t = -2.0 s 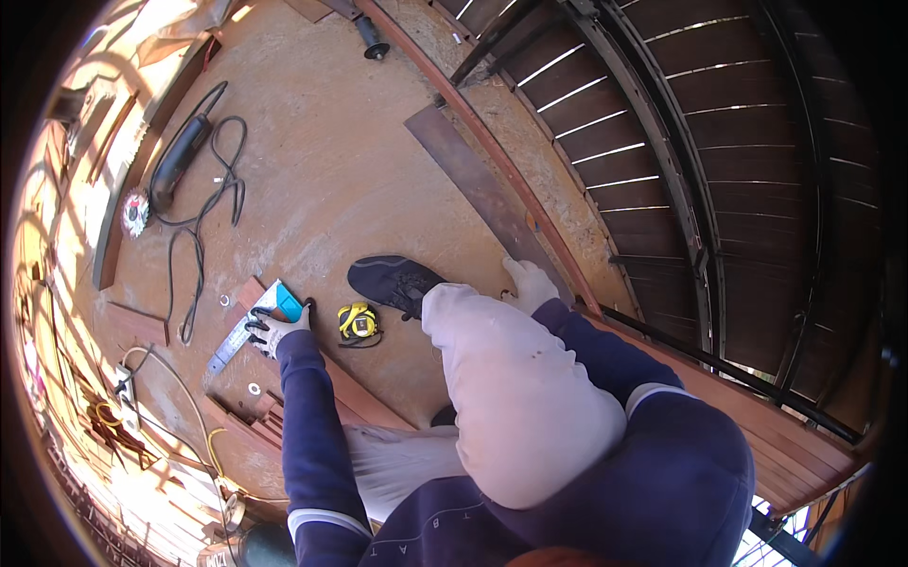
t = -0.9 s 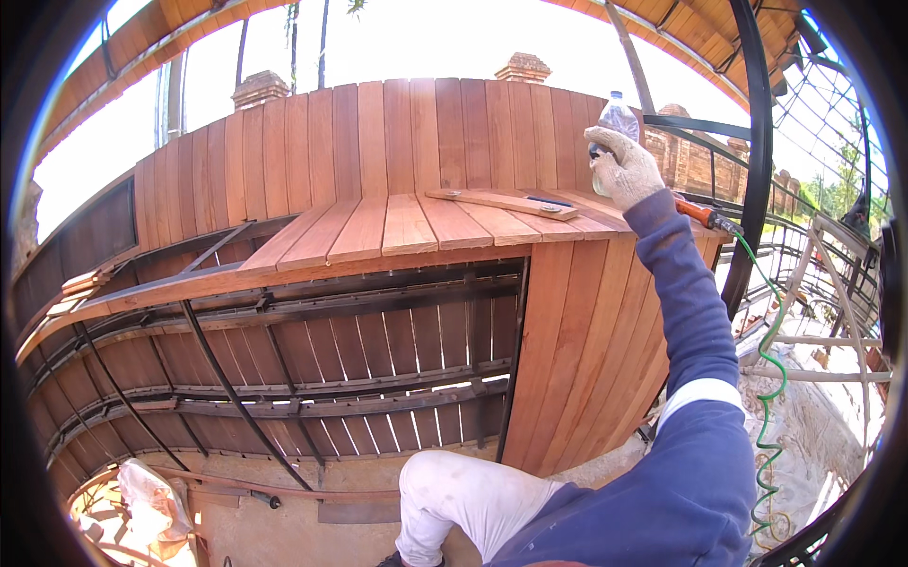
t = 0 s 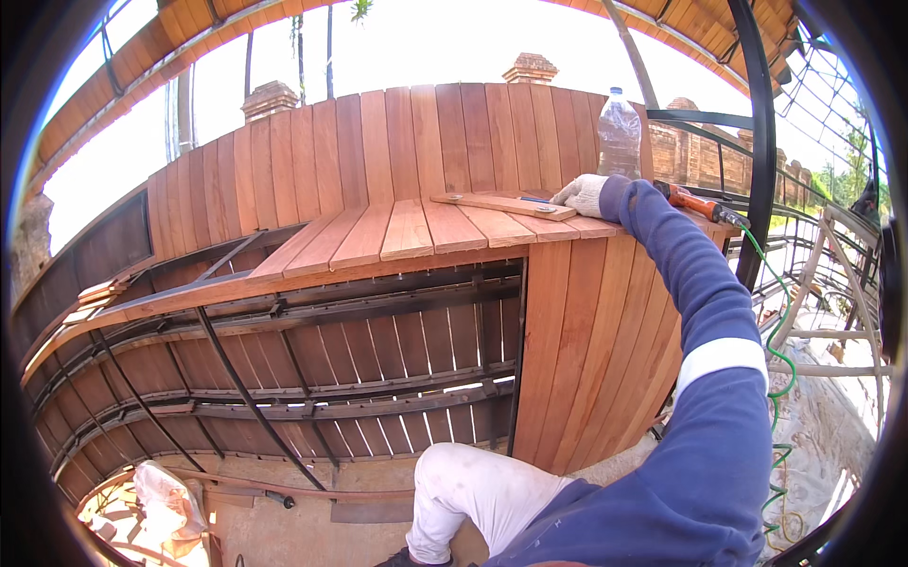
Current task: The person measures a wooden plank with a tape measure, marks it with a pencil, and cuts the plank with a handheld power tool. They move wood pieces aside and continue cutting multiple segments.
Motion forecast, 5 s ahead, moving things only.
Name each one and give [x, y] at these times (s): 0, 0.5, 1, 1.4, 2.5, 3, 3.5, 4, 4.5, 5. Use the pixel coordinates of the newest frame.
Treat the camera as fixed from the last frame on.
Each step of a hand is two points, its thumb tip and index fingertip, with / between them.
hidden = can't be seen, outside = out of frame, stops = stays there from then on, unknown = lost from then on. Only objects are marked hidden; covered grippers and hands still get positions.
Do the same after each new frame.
metal try square with teal handle: hidden hidden outside outside outside outside outside outside [339, 539] [348, 537]
blue pencil: [535, 200] [554, 203] [391, 461] outside outside outside outside outside [398, 526] [432, 495]
left hand: [463, 501]/[433, 490] outside outside outside outside outside outside outside [405, 559]/[394, 560] outside
right hand: [569, 204]/[555, 204] [572, 199]/[571, 200] [532, 162]/[518, 156] [334, 547]/[316, 556] outside outside outside outside [413, 520]/[407, 523] [447, 495]/[437, 486]

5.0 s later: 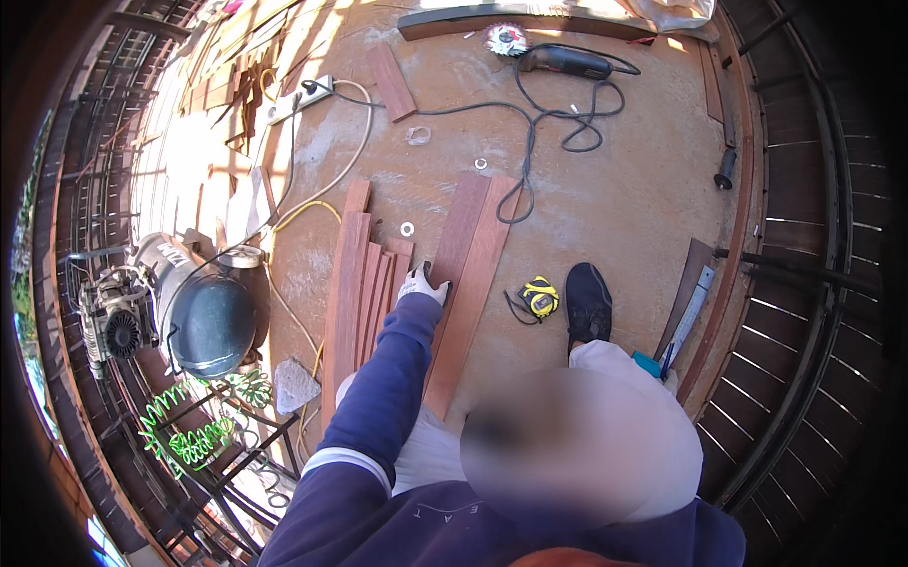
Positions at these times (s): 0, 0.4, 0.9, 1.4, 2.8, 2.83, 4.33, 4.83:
angle grinder with saw blade: [558, 60] [558, 60] [558, 60] [558, 60] [558, 60] [558, 60] [522, 95] [398, 212]
long dark reddish plank: [448, 269] [450, 273] [427, 298] [449, 309] [348, 270] [348, 271] [343, 251] [343, 251]
long light reddish plank: [470, 298] [482, 276] [468, 309] [494, 194] [359, 189] [359, 190] hidden hidden
left hand: [450, 286]/[426, 266] [472, 330]/[418, 301] [440, 324]/[426, 313] [489, 335]/[448, 307] [370, 339]/[324, 319] [370, 339]/[323, 320] [390, 217]/[376, 208] [401, 213]/[392, 196]
right hand: [658, 380]/[672, 370] [614, 298]/[622, 272] [521, 242]/[512, 206] [543, 225]/[546, 190] [582, 32]/[574, 9] [581, 32]/[573, 9] [539, 130]/[536, 109] [563, 160]/[536, 153]

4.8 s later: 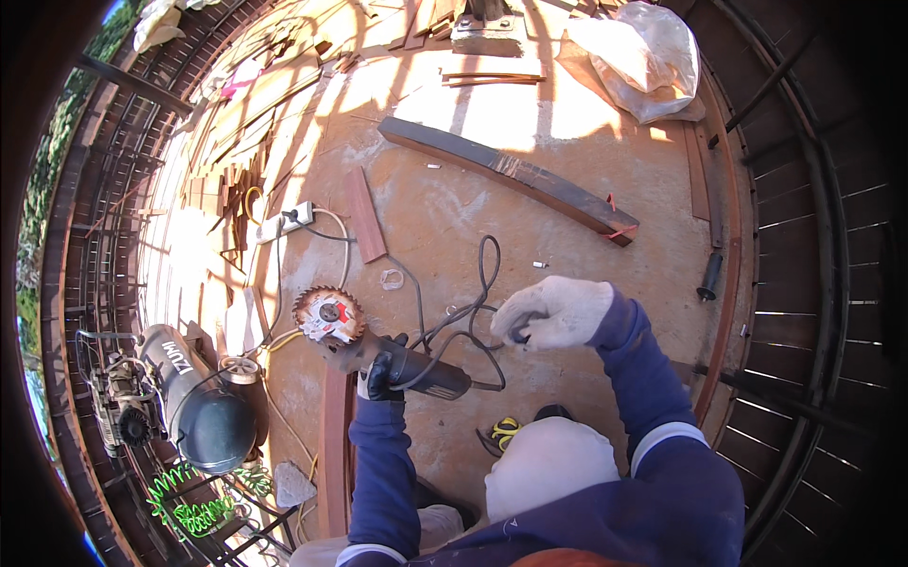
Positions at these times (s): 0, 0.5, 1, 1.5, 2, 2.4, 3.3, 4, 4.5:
angle grinder with saw blade: [380, 357] [366, 363] [507, 319] [537, 330] [492, 313] [296, 359] [291, 286] [505, 254] [533, 257]
long dark beam: [514, 172] [518, 204] [472, 242] [481, 284] [481, 284] [524, 242] [468, 265] stops
left hand: [383, 359]/[378, 335] [358, 365]/[368, 335] [505, 331]/[497, 308] [530, 367]/[513, 339] [525, 369]/[512, 336] [313, 389]/[324, 383] [321, 347]/[358, 317] [557, 311]/[546, 288] [570, 310]/[555, 290]
right hand: [527, 339]/[501, 328] [580, 306]/[596, 285] [512, 336]/[500, 304] [543, 333]/[525, 304] [498, 324]/[495, 297] [560, 294]/[568, 270] [267, 296]/[279, 281] [509, 256]/[493, 243] [546, 234]/[515, 253]

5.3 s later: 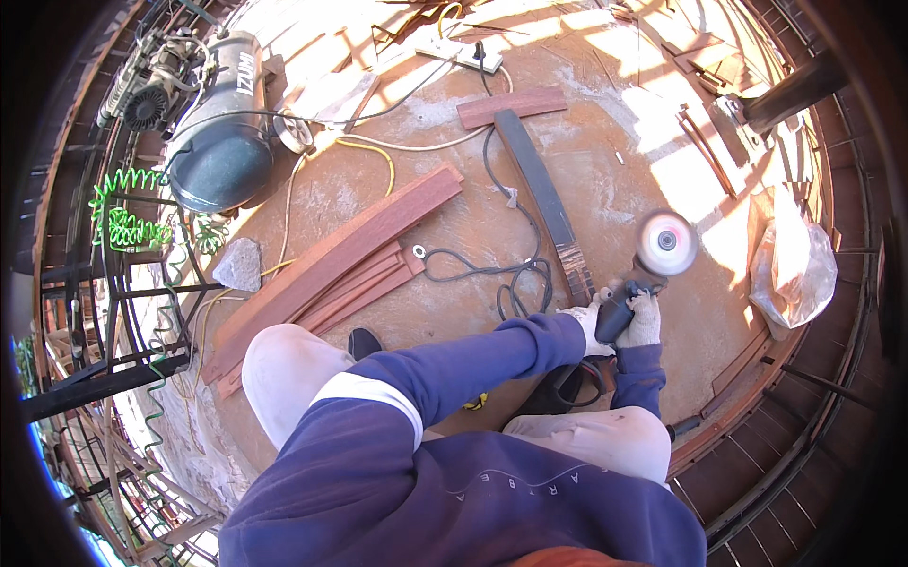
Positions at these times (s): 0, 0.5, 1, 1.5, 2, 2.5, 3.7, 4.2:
angle grinder with saw blade: [631, 295] [640, 316] [648, 314] [731, 320] [674, 324] [664, 324] [654, 330] [653, 331]
long dark reddish plank: [324, 266] [326, 258] [433, 252] [433, 252] [399, 268] [508, 226] [462, 257] [455, 257]
left hand: [610, 354]/[596, 311] [405, 242]/[386, 200] [548, 269]/[571, 215] [500, 406]/[513, 401] [480, 258]/[461, 208] [497, 261]/[494, 200] [556, 285]/[567, 244] [556, 285]/[568, 244]
right hand: [631, 300]/[630, 277] [642, 317]/[644, 286] [654, 316]/[654, 289] [735, 314]/[740, 298] [667, 323]/[684, 305] [653, 326]/[670, 305] [635, 346]/[650, 322] [636, 348]/[650, 327]

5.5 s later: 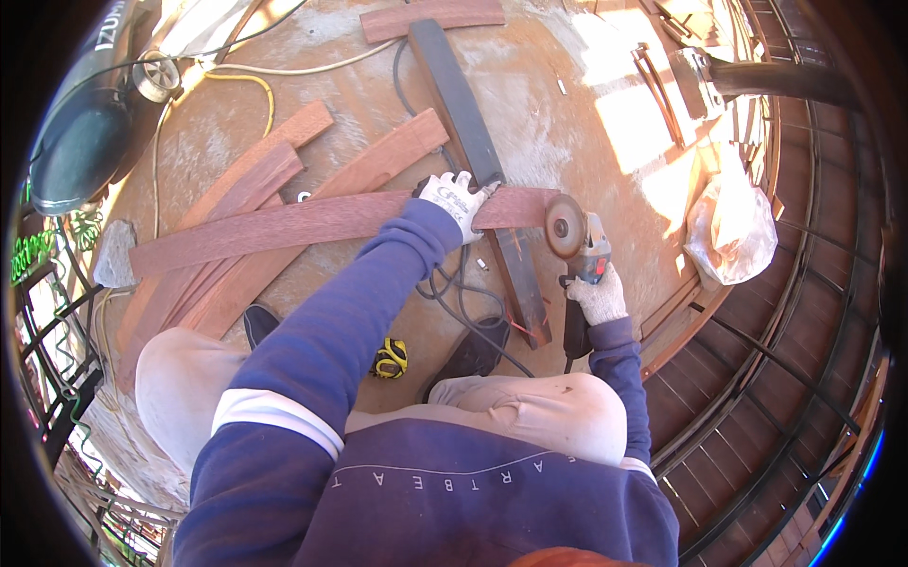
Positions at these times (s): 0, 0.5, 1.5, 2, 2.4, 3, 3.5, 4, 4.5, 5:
long dark reddish plank: [340, 217] [336, 218] [294, 211] [204, 231] [205, 199] stops
long light reddish plank: [340, 184] [340, 184] [340, 184] [340, 184] [395, 150] [324, 258] [332, 260] stops
left hand: [478, 232]/[490, 183] [480, 231]/[492, 182] [442, 192]/[448, 131] [348, 143]/[334, 81] [377, 193]/[372, 124] [460, 245]/[464, 193] [475, 250]/[472, 197] stops
right hand: [566, 284]/[581, 263] [569, 273]/[582, 254] [587, 286]/[601, 264] [577, 286]/[591, 267] [576, 292]/[589, 273] [572, 296]/[587, 270] [574, 293]/[585, 268] [573, 295]/[581, 267] [572, 294]/[582, 264] [571, 283]/[581, 255]

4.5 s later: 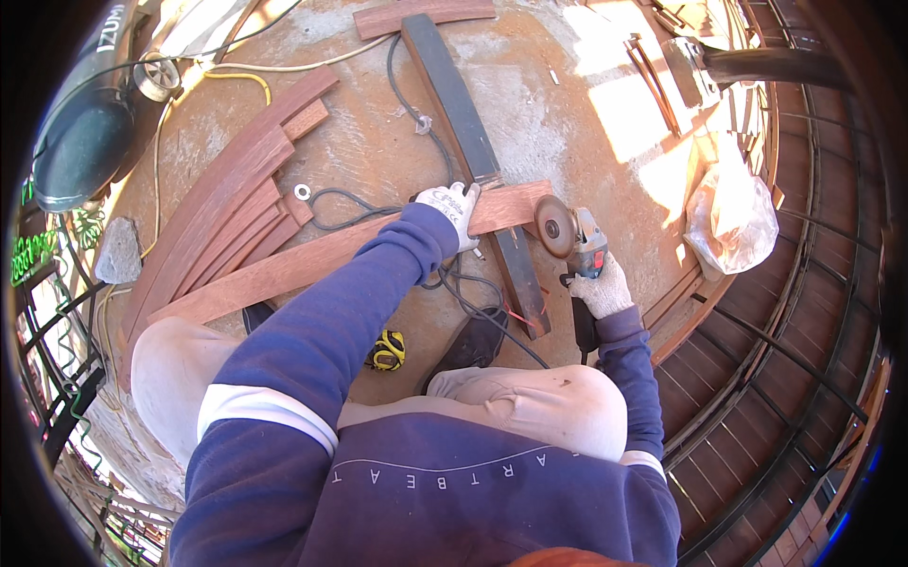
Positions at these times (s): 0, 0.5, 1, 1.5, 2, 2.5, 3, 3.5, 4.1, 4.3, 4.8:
angle grinder with saw blade: [585, 257] [583, 248] [582, 236] [582, 232] [606, 255] [592, 254] [586, 253] [593, 262] [591, 256] stops
long light reddish plank: [333, 251] [335, 253] [334, 255] [334, 254] [316, 255] [177, 222] stops
long reddish-brown plank: [216, 210] [216, 210] [216, 210] [216, 210] [216, 210] [216, 210] [192, 247] [218, 239] [322, 239] [329, 246] [329, 248]
left hand: [473, 240]/[468, 188] [475, 240]/[469, 190] [476, 241]/[472, 190] [476, 241]/[473, 189] [477, 240]/[479, 185] [275, 149]/[263, 101] [284, 171]/[250, 140] [350, 177]/[319, 129] [448, 226]/[441, 171] [451, 230]/[446, 180] [455, 230]/[449, 183]
right hand: [570, 282]/[580, 253] [569, 272]/[579, 244] [567, 261]/[577, 233] [566, 260]/[577, 237] [594, 271]/[602, 249] [581, 266]/[590, 245] [577, 267]/[587, 249] [582, 277]/[590, 260] [574, 279]/[586, 256] [574, 277]/[583, 252] [577, 278]/[582, 249]

